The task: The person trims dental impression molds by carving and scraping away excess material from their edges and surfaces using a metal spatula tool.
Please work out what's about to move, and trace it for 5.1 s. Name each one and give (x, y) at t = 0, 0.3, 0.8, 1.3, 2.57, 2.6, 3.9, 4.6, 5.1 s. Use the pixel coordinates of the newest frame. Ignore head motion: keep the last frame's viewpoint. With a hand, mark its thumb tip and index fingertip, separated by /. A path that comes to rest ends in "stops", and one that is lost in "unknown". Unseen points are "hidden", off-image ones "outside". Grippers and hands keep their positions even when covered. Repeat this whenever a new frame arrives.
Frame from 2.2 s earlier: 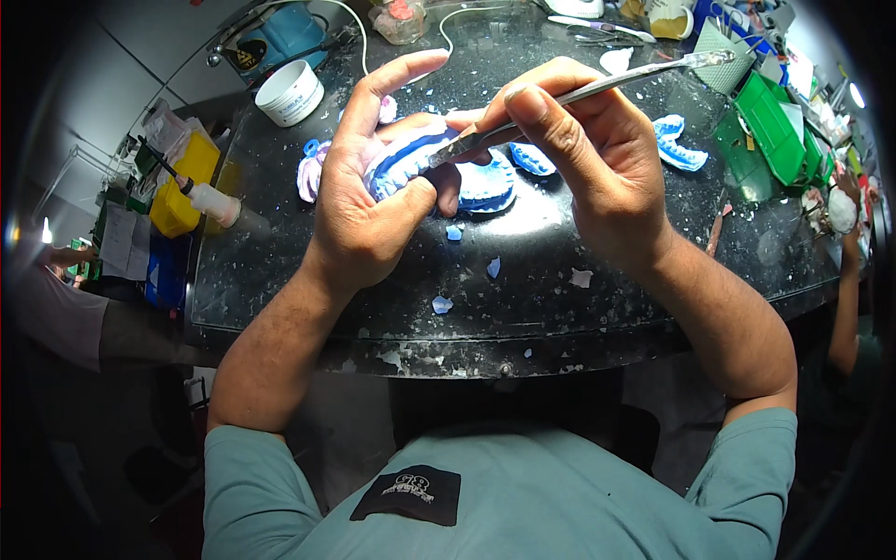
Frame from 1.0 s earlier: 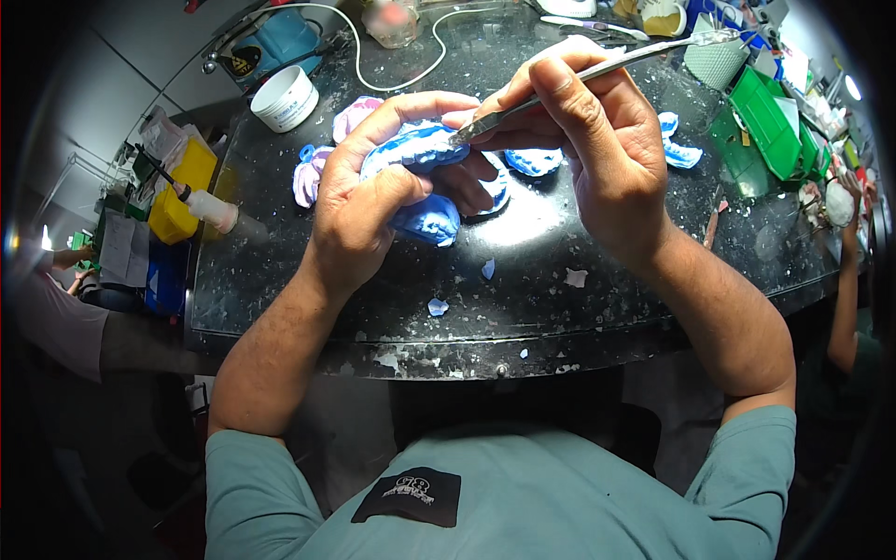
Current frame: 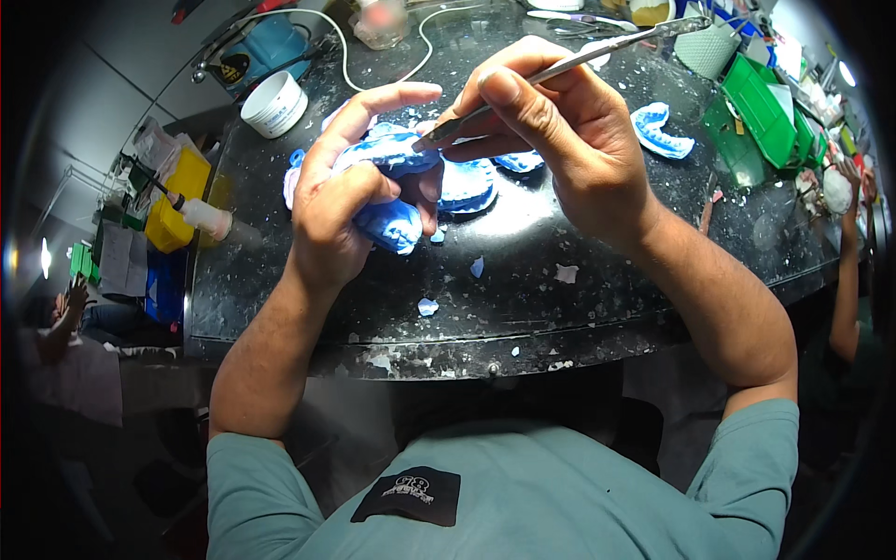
metal spatula tool: (560, 69) (573, 78) (584, 85) (584, 76) (562, 64) (558, 66) (543, 82) stops
left hand: (382, 181)/(433, 99) (390, 183)/(428, 96) (402, 158)/(425, 94) (341, 123)/(427, 104) (357, 100)/(447, 150) (362, 100)/(448, 154) (372, 105)/(439, 191) (352, 114)/(429, 149) (352, 117)/(434, 149)
right hand: (511, 88)/(472, 90) (501, 105)/(469, 99) (501, 112)/(466, 93) (499, 101)/(474, 81) (511, 80)/(481, 86) (506, 85)/(477, 93) (482, 115)/(462, 117) (502, 91)/(474, 101) (490, 108)/(462, 106)

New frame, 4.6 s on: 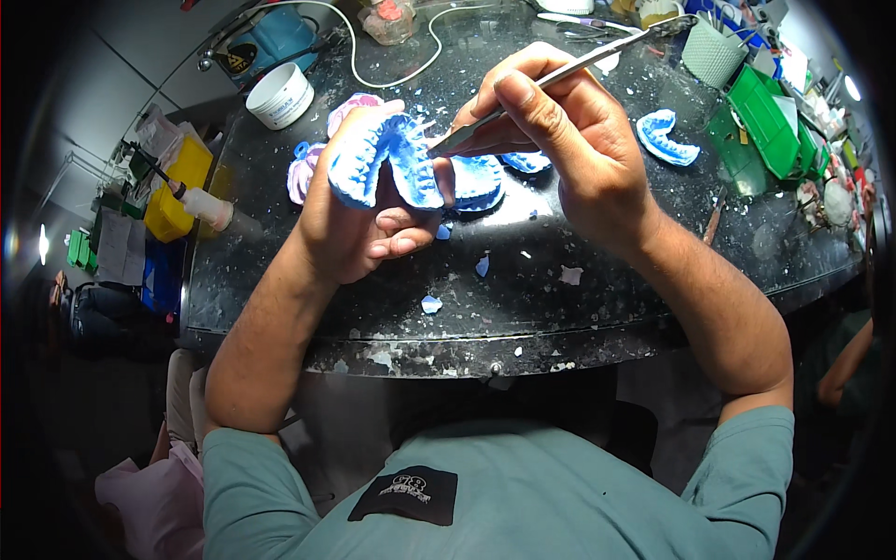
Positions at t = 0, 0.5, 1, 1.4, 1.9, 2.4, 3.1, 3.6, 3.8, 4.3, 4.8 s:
blue horseshoe-shaped dental mold: (386, 147) (383, 148) (387, 148) (391, 149) (392, 151) (385, 152) (394, 159) stops
metal spatula tool: (560, 74) (558, 80) (559, 74) (562, 74) (565, 84) (570, 77) (571, 79) (556, 83) (566, 80) (562, 88) (570, 96)
left hand: (360, 109)/(436, 146) (360, 111)/(442, 146) (353, 111)/(444, 153) (363, 107)/(449, 152) (376, 114)/(444, 168) (369, 108)/(448, 177) (375, 111)/(452, 163) (380, 112)/(450, 161) (376, 105)/(457, 153) (376, 111)/(453, 157) (375, 112)/(438, 153)
right hand: (515, 90)/(486, 100) (503, 107)/(473, 104) (514, 87)/(480, 99) (513, 91)/(482, 96) (500, 110)/(475, 104) (521, 92)/(488, 95) (513, 99)/(480, 99) (490, 111)/(469, 110) (507, 102)/(478, 100) (475, 132)/(457, 123) (466, 146)/(456, 129)

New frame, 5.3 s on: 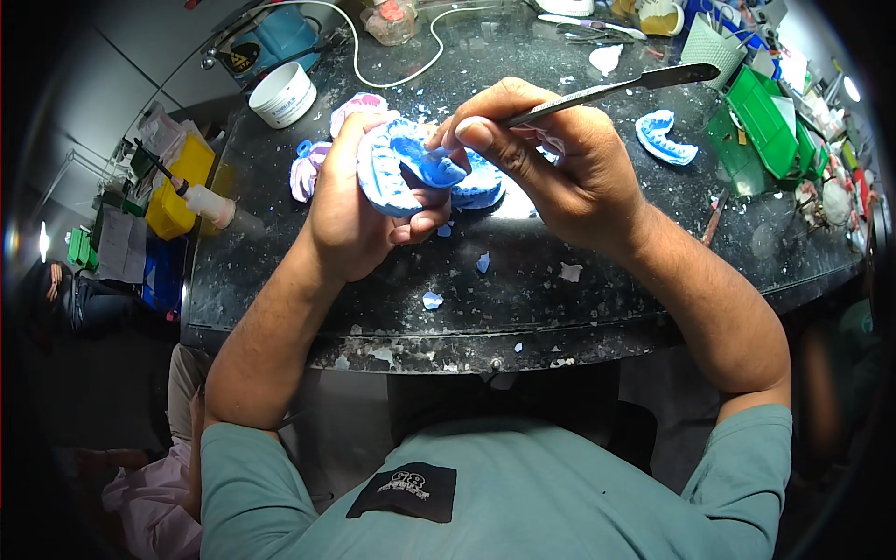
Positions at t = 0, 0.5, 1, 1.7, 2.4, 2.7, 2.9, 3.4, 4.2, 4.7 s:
metal spatula tool: (571, 99) (586, 99) (568, 121) (559, 137) (559, 143) (557, 147) (557, 146) (557, 147) (579, 110) (564, 84)
left hand: (380, 110)/(441, 157) (380, 109)/(457, 141) (391, 106)/(458, 152) (393, 112)/(461, 161) (390, 117)/(476, 170) (397, 117)/(472, 183) (394, 116)/(468, 175) (392, 115)/(477, 179) (397, 112)/(470, 154) (375, 108)/(476, 159)
right hand: (468, 140)/(458, 127) (496, 96)/(467, 70) (479, 126)/(467, 113) (481, 147)/(460, 124) (490, 152)/(465, 127) (493, 160)/(465, 133) (493, 162)/(463, 135) (500, 163)/(467, 140) (511, 106)/(481, 69) (541, 70)/(481, 85)

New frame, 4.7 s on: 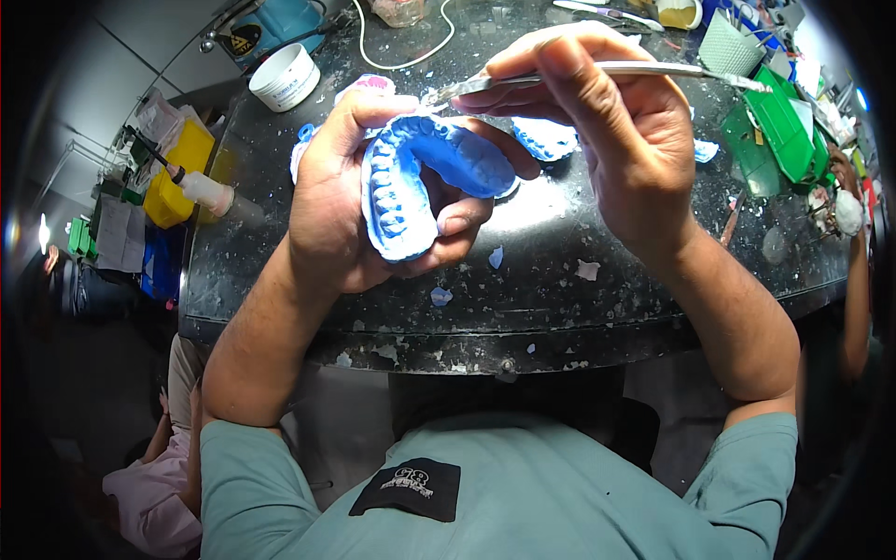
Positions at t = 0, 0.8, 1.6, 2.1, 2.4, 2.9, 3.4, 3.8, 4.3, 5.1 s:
blue horseshoe-shaped dental mold: (420, 160) (419, 195) (430, 199) (433, 200) (433, 199) (427, 198) (419, 194) (407, 208) (410, 217) (410, 220)
metal spatula tool: (599, 70) (579, 139) (568, 101) (581, 92) (569, 96) (566, 120) (560, 143) stops
left hand: (384, 88)/(496, 146) (400, 111)/(477, 164) (427, 124)/(496, 197) (429, 131)/(478, 209) (425, 120)/(489, 193) (423, 118)/(482, 182) (419, 115)/(469, 185) (424, 123)/(457, 193) (424, 133)/(464, 193) (430, 130)/(481, 188)
right hand: (576, 52)/(505, 65) (505, 172)/(472, 140) (521, 112)/(480, 130) (522, 115)/(487, 130) (515, 119)/(482, 130) (501, 150)/(469, 153) (498, 171)/(464, 180) (484, 202)/(456, 190) stops

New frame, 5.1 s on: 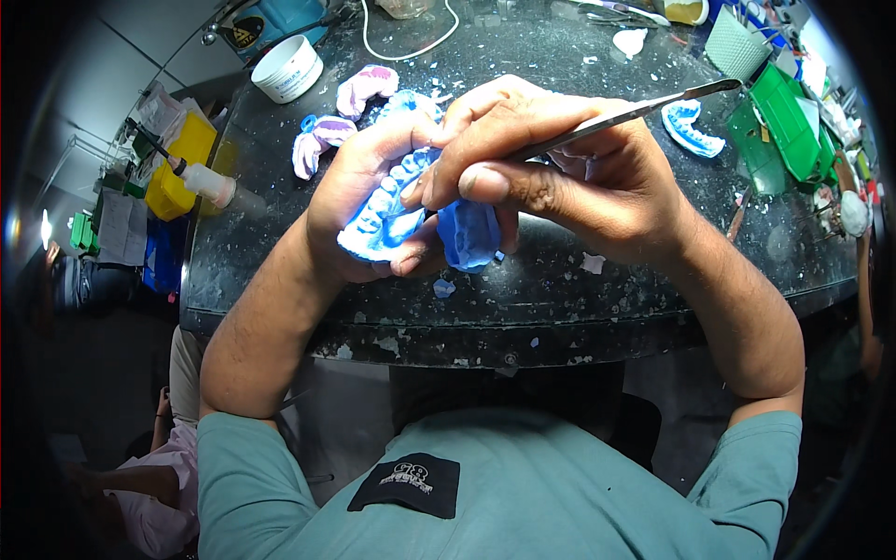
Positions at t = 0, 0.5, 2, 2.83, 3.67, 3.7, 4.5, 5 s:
blue horseshoe-shaped dental mold: (412, 210) (411, 211) (382, 94) (388, 98) (384, 76) (385, 71) (419, 112) (414, 104)
metal spatula tool: (566, 137) (561, 137) (608, 37) (601, 45) (596, 22) (609, 20) (625, 47) (600, 43)
left hand: (432, 119)/(484, 178) (435, 126)/(486, 182) (436, 107)/(406, 30) (435, 114)/(401, 53) (418, 98)/(408, 48) (414, 96)/(410, 46) (441, 155)/(428, 42) (432, 138)/(448, 46)
right hand: (487, 183)/(456, 184) (488, 178)/(451, 182) (555, 33)/(519, 37) (559, 40)/(512, 43) outside/(511, 20) outside/(520, 15) (589, 23)/(556, 13) (537, 51)/(517, 38)

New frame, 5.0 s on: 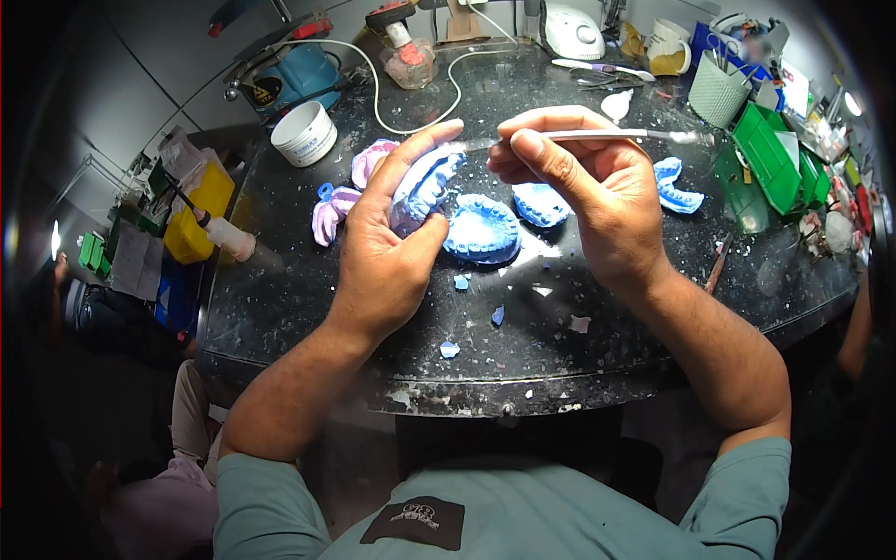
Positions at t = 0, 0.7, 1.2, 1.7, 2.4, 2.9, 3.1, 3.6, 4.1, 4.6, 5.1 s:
blue horseshoe-shaped dental mold: (424, 188) (422, 193) (426, 204) (454, 176) (445, 178) (440, 182) (431, 183) (430, 187) (426, 196) (429, 207) (429, 197)
metal spatula tool: (581, 134) (593, 181) (584, 167) (541, 211) (557, 195) (562, 158) (578, 154) (589, 135) stops
left hand: (440, 218)/(453, 134) (453, 213)/(463, 151) (418, 168)/(462, 165) (451, 210)/(452, 125) (471, 219)/(448, 138) (422, 204)/(428, 155) (416, 208)/(421, 156) (431, 214)/(420, 157) (449, 224)/(430, 160) (461, 237)/(441, 170) (455, 218)/(434, 161)
right hand: (527, 147)/(511, 133) (530, 190)/(502, 185) (534, 155)/(498, 141) (496, 226)/(492, 166) (510, 203)/(492, 140) (546, 165)/(501, 114) (528, 168)/(498, 133) (552, 149)/(530, 132) (549, 151)/(530, 135) (539, 155)/(516, 154) (546, 145)/(522, 144)

